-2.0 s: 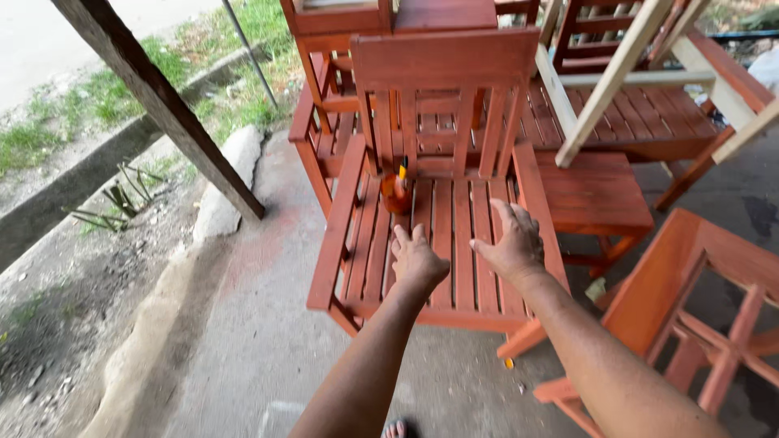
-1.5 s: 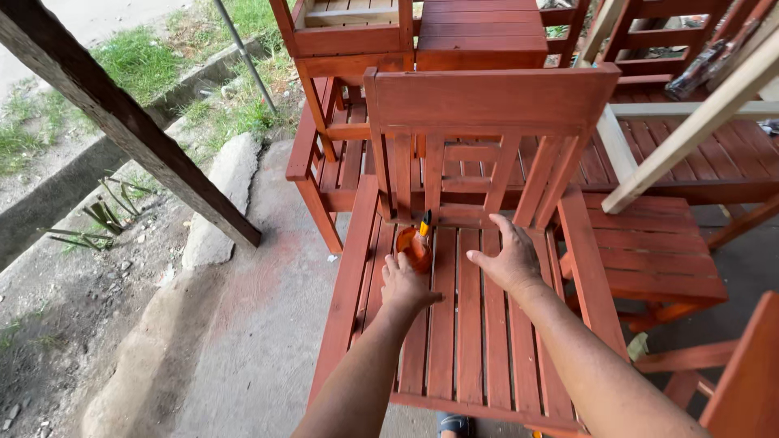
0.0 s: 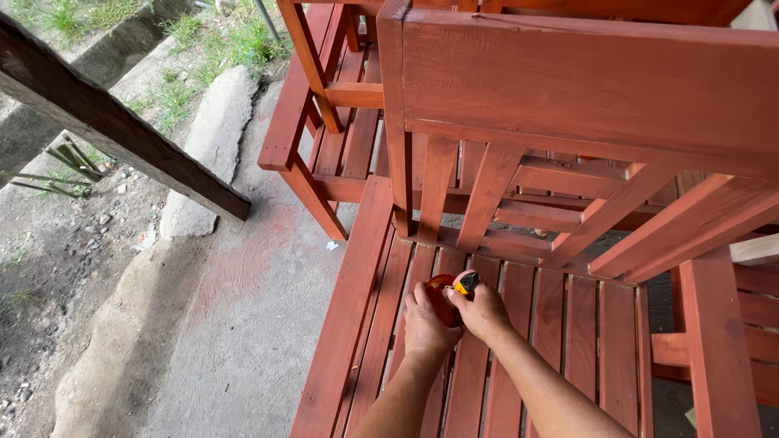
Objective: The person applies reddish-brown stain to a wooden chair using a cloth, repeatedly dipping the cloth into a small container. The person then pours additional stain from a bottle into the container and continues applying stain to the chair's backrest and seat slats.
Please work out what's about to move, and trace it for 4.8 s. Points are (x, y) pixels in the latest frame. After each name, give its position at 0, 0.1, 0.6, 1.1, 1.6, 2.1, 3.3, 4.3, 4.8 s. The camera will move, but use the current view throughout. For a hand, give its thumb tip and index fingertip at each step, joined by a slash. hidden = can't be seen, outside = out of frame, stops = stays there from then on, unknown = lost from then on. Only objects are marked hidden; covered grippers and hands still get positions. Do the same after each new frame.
orange-stained plastic container: (442, 299) (446, 301) (431, 294) (290, 321) (213, 364) (294, 365) (417, 281) (372, 260) (355, 256)
cloth-wrapped brush with yellow-black handle: (460, 288) (464, 291) (461, 271) (350, 280) (266, 331) (307, 369) (468, 330) (367, 394) (372, 362)
left hand: (464, 331)/(421, 283) (467, 335)/(424, 286) (460, 331)/(402, 263) (324, 374)/(237, 275) (265, 417)/(148, 330) (337, 436)/(231, 313) (452, 365)/(341, 224) (400, 338)/(336, 205) (387, 342)/(361, 224)
right hand: (447, 289)/(457, 284) (454, 292)/(464, 286) (450, 272)/(468, 263) (344, 273)/(373, 267) (256, 324)/(280, 311) (286, 367)/(313, 334) (434, 328)/(449, 293) (383, 392)/(342, 404) (365, 365)/(344, 366)

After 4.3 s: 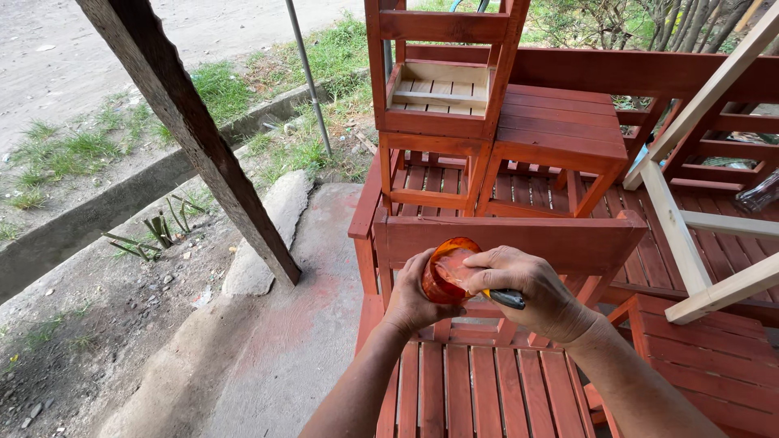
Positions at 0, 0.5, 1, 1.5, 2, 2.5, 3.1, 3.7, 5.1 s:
orange-stained plastic container: (450, 273) (444, 268) (439, 264) (412, 269) (362, 270) (372, 268) (443, 267) (510, 263) (438, 283)
cloth-wrapped brush with yellow-black handle: (477, 282) (471, 287) (491, 249) (491, 233) (442, 219) (453, 219) (560, 225) (684, 235) (544, 264)
left hand: (463, 312)/(433, 246) (462, 304)/(443, 257) (455, 299)/(432, 249) (428, 304)/(403, 253) (380, 300)/(354, 259) (389, 300)/(365, 257) (464, 302)/(428, 250) (530, 301)/(490, 244) (466, 311)/(420, 265)
right hand: (478, 290)/(468, 287) (464, 294)/(459, 290) (486, 259)/(491, 254) (511, 225)/(503, 224) (447, 209)/(450, 210) (458, 207)/(463, 208) (565, 214)/(573, 214) (692, 223)/(706, 225) (533, 267)/(544, 271)

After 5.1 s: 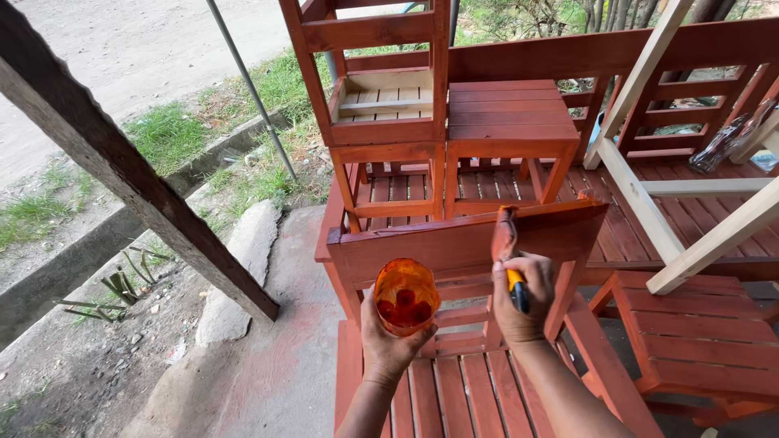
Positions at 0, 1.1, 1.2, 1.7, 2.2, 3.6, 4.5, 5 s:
orange-stained plastic container: (405, 297) (353, 311) (374, 308) (432, 302) (378, 313) (344, 315) (416, 303) (346, 321)
cloth-wrapped brush with yellow-black handle: (509, 259) (460, 266) (492, 262) (614, 262) (556, 274) (430, 298) (632, 288) (497, 295)
left hand: (438, 322)/(384, 280) (387, 335)/(332, 301) (406, 333)/(351, 296) (464, 328)/(406, 289) (412, 338)/(355, 301) (378, 334)/(325, 308) (450, 324)/(390, 290) (381, 342)/(327, 315)
right hand: (499, 263)/(510, 267) (457, 272)/(466, 268) (490, 268)/(499, 264) (610, 267)/(626, 269) (537, 283)/(546, 283) (435, 308)/(435, 304) (627, 291)/(634, 290) (483, 298)/(493, 301)

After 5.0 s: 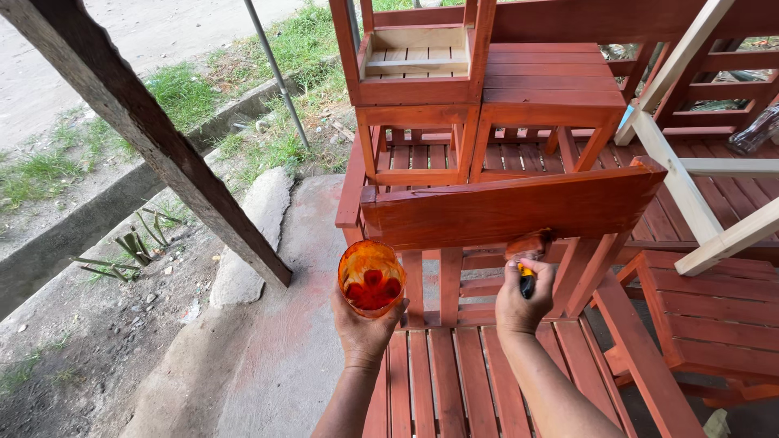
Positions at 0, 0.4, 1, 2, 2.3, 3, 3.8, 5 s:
orange-stained plastic container: (371, 279) (330, 293) (330, 292) (350, 288) (360, 278) (416, 263) (347, 292) (451, 273)
cloth-wrapped brush with yellow-black handle: (527, 259) (423, 271) (392, 265) (416, 267) (442, 261) (608, 225) (450, 260) (651, 262)
left hand: (407, 300)/(352, 272) (365, 313)/(312, 286) (366, 309)/(311, 283) (387, 305)/(329, 281) (397, 298)/(340, 270) (453, 286)/(392, 251) (382, 310)/(325, 285) (487, 295)/(424, 261)
right hand: (512, 262)/(523, 265) (409, 276)/(420, 276) (397, 281)/(392, 277) (425, 286)/(423, 281) (446, 283)/(448, 281) (610, 244)/(616, 242) (435, 279)/(441, 278) (654, 272)/(659, 272)

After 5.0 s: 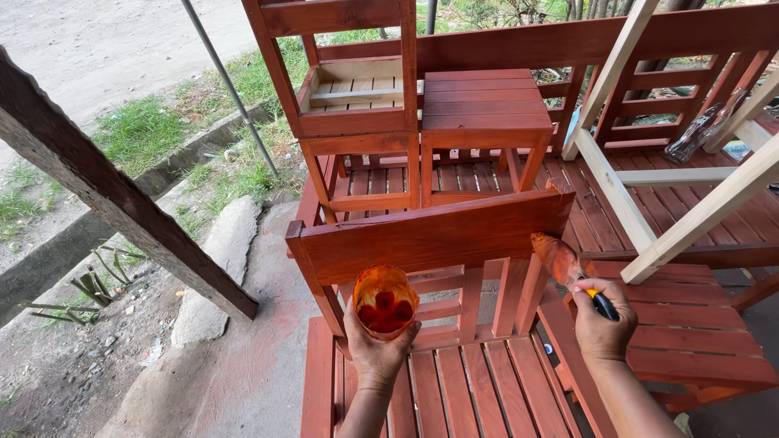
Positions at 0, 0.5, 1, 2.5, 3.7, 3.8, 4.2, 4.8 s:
orange-stained plastic container: (385, 302) (398, 301) (398, 312) (334, 360) (362, 316) (364, 315) (353, 306) (349, 307)
cloth-wrapped brush with yellow-black handle: (575, 277) (594, 248) (579, 308) (451, 294) (434, 296) (440, 295) (449, 308) (452, 299)
left hand: (419, 321)/(359, 291) (433, 319)/(373, 288) (433, 331)/(373, 304) (368, 381)/(315, 350) (398, 330)/(338, 307) (400, 330)/(340, 307) (389, 324)/(331, 296) (383, 327)/(329, 296)
right hand: (578, 287)/(582, 287) (613, 267)/(624, 264) (591, 316)/(599, 316) (460, 299)/(468, 296) (441, 297)/(446, 295) (447, 297)/(452, 294) (453, 328)/(449, 321) (454, 317)/(440, 304)

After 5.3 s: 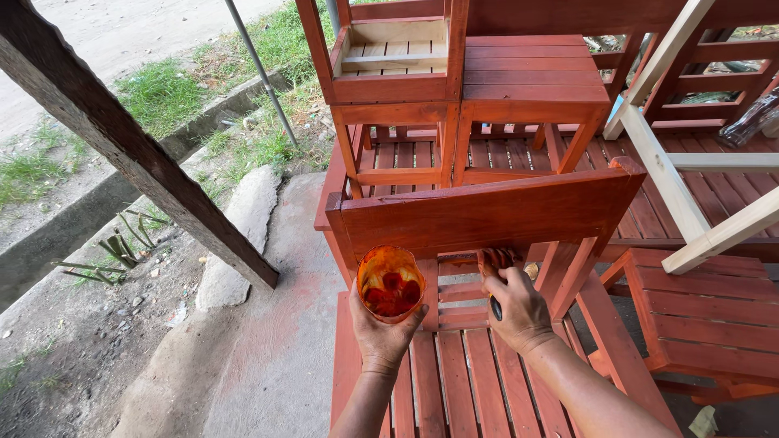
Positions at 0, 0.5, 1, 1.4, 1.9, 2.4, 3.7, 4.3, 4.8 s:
orange-stained plastic container: (391, 283) (412, 289) (401, 302) (395, 308) (401, 308) (404, 312) (398, 321) (401, 339) (404, 355)
cloth-wrapped brush with yellow-black handle: (495, 280) (459, 287) (505, 332) (473, 299) (482, 310) (486, 301) (494, 297) (483, 300) (485, 315)
left hand: (428, 306)/(369, 272) (447, 311)/(388, 278) (435, 324)/(383, 290) (425, 328)/(375, 294) (431, 327)/(381, 293) (435, 333)/(383, 298) (431, 343)/(380, 308) (429, 363)/(378, 323) (434, 379)/(385, 339)
right hand: (494, 300)/(489, 290) (466, 310)/(455, 297) (518, 334)/(521, 331) (482, 303)/(486, 300) (478, 311)/(483, 309) (483, 318)/(478, 307) (484, 326)/(480, 322) (487, 300)/(494, 299) (495, 322)/(501, 320)

